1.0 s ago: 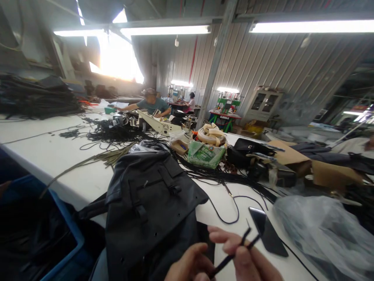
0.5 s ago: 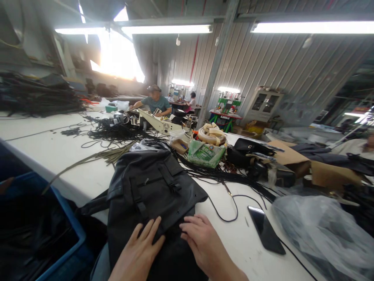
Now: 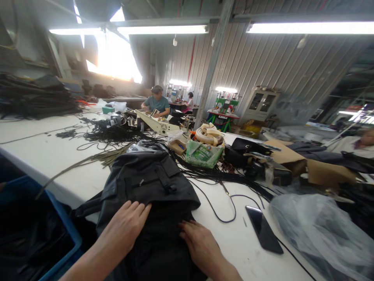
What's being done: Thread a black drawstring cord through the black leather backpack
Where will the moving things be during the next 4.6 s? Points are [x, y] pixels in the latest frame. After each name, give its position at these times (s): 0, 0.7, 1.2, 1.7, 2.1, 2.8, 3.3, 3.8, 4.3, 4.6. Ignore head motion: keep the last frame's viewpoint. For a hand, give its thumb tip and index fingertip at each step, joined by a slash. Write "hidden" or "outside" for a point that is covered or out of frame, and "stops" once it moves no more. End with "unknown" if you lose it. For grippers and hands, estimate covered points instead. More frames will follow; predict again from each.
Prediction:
black drawstring cord: [181, 228] [184, 222] [186, 222] [158, 231] [155, 238] [151, 233] [172, 228] [181, 219] [173, 208] [177, 210]
left hand: [136, 226]/[151, 208] [139, 223]/[142, 228] [141, 253]/[152, 227] [141, 229]/[142, 237] [139, 225]/[143, 229] [139, 232]/[154, 220] [145, 230]/[145, 237] [156, 220]/[148, 232] [169, 211]/[171, 214] [176, 213]/[178, 211]
right hand: [184, 234]/[177, 227] [187, 220]/[184, 225] [187, 220]/[187, 226] [156, 229]/[160, 235] [153, 235]/[154, 244] [152, 229]/[151, 236] [174, 229]/[169, 228] [182, 221]/[178, 226] [178, 212]/[173, 212] [182, 214]/[176, 214]

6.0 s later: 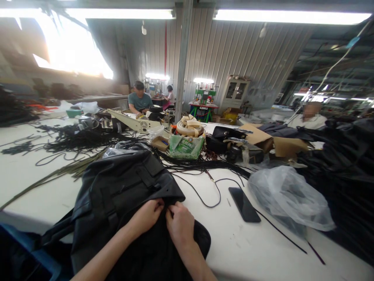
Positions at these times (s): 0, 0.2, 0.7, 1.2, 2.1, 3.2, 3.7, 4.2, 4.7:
black leather backpack: [130, 209] [131, 209] [130, 216] [130, 216] [130, 216] [136, 223] [138, 220] [133, 225] [133, 225]
black drawstring cord: [166, 206] [166, 208] [158, 212] [150, 217] [148, 219] [126, 151] [138, 157] [149, 163] [113, 148]
left hand: [163, 205]/[167, 207] [166, 214]/[170, 211] [154, 216]/[158, 215] [150, 214]/[141, 201] [149, 224]/[156, 214] [85, 45]/[126, 64] unknown
right hand: [170, 209]/[167, 214] [171, 211]/[168, 211] [160, 214]/[153, 223] [150, 221]/[142, 234] [148, 225]/[144, 234] [171, 214]/[170, 200] [180, 207]/[180, 199] [151, 196]/[148, 177] [198, 149]/[196, 151]

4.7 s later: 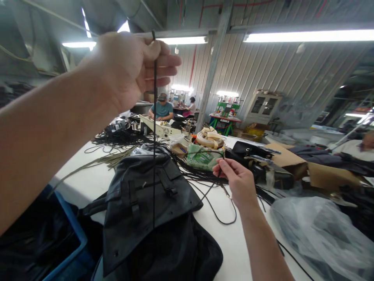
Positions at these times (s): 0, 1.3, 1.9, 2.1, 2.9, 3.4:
black leather backpack: [155, 215] [159, 221] [153, 216] [154, 214] [155, 217] [156, 217]
black drawstring cord: [155, 148] [199, 196] [146, 242] [144, 220] [127, 245] [125, 244]
left hand: [158, 48]/[164, 55] [118, 270]/[121, 243] [118, 222]/[119, 227] [115, 232]/[113, 227] [122, 259]/[121, 243] [124, 259]/[124, 241]
right hand: [220, 160]/[217, 162] [219, 130]/[214, 129] [152, 233]/[146, 241] [148, 222]/[144, 225] [130, 245]/[132, 245] [127, 248]/[131, 246]

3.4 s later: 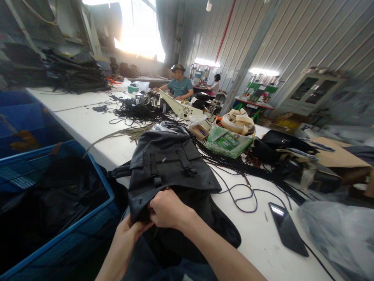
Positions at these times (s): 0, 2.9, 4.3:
black drawstring cord: [148, 209] [112, 221] [182, 207]
left hand: [147, 220]/[146, 206] [108, 220]/[106, 214] [126, 224]/[126, 205]
right hand: [150, 213]/[153, 211] [140, 211]/[142, 212] [214, 194]/[211, 194]

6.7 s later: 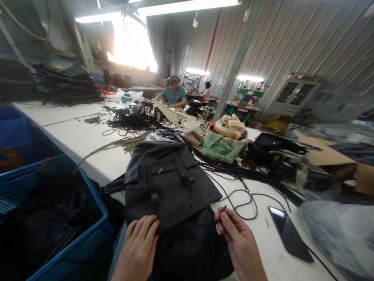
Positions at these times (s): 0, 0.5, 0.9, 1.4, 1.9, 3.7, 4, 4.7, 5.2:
black leather backpack: [172, 205] [173, 206] [174, 203] [174, 202] [173, 205] [167, 192] [172, 185] [176, 185] [176, 186]
black drawstring cord: [202, 225] [186, 228] [173, 223] [171, 216] [170, 212] hidden hidden [231, 197] [281, 203]
left hand: [153, 235]/[160, 222] [159, 229]/[166, 221] [160, 218]/[165, 213] [160, 219]/[166, 214] [165, 208]/[169, 208] [167, 166]/[158, 153] [192, 213]/[202, 201] [187, 198]/[202, 195] [191, 204]/[203, 196]
right hand: [221, 214]/[218, 212] [188, 229]/[184, 229] [176, 226]/[171, 231] [173, 217]/[172, 227] [171, 214]/[169, 224] [168, 236]/[167, 226] [214, 217]/[211, 221] [243, 196]/[235, 190] [332, 179]/[327, 179]

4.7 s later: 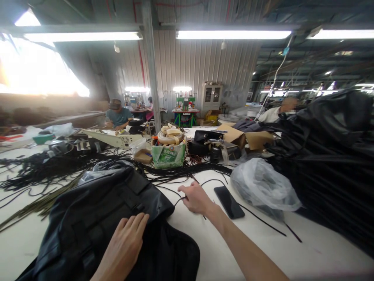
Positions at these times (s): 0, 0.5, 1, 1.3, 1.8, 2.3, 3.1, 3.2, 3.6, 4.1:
black leather backpack: [111, 226] [111, 228] [107, 233] [107, 233] [115, 230] [113, 231] [108, 245] stops
black drawstring cord: [178, 201] [198, 190] [179, 221] [175, 218] [174, 225] stops
left hand: [134, 231]/[150, 217] [140, 234]/[151, 217] [182, 215]/[184, 211] [170, 208]/[174, 212] [166, 209]/[165, 219] [163, 210]/[166, 214] [152, 203]/[157, 209] [153, 202]/[157, 208] [152, 205]/[158, 207] [150, 203]/[155, 199]
right hand: [187, 194]/[180, 192] [215, 158]/[214, 158] [179, 223]/[171, 217] [177, 211]/[176, 194] [172, 201]/[168, 205] [159, 195]/[161, 201] [157, 194]/[155, 199] stops

